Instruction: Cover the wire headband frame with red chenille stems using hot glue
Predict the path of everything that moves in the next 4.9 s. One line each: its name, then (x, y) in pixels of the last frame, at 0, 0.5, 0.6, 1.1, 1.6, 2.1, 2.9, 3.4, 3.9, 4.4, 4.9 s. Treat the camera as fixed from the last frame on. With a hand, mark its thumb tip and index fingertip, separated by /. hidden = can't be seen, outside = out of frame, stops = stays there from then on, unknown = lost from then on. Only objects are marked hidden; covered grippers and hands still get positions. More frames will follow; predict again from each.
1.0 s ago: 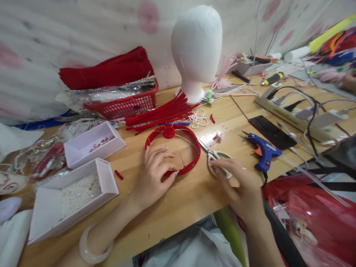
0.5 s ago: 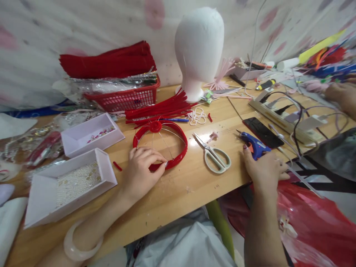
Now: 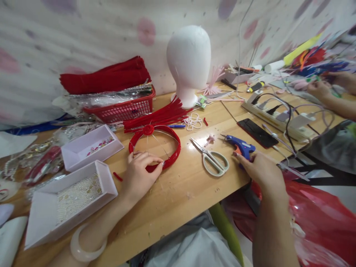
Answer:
blue hot glue gun: (241, 147) (244, 151) (229, 156) (194, 178) (189, 178) (188, 177) (191, 177) (190, 173) (186, 180) (188, 181) (194, 182)
right hand: (234, 153)/(242, 163) (227, 163)/(226, 160) (217, 168)/(215, 162) (179, 178)/(188, 187) (176, 179)/(187, 186) (175, 176)/(187, 186) (179, 177)/(189, 185) (178, 172)/(183, 183) (174, 182)/(185, 188) (179, 182)/(187, 187) (183, 181)/(192, 189)

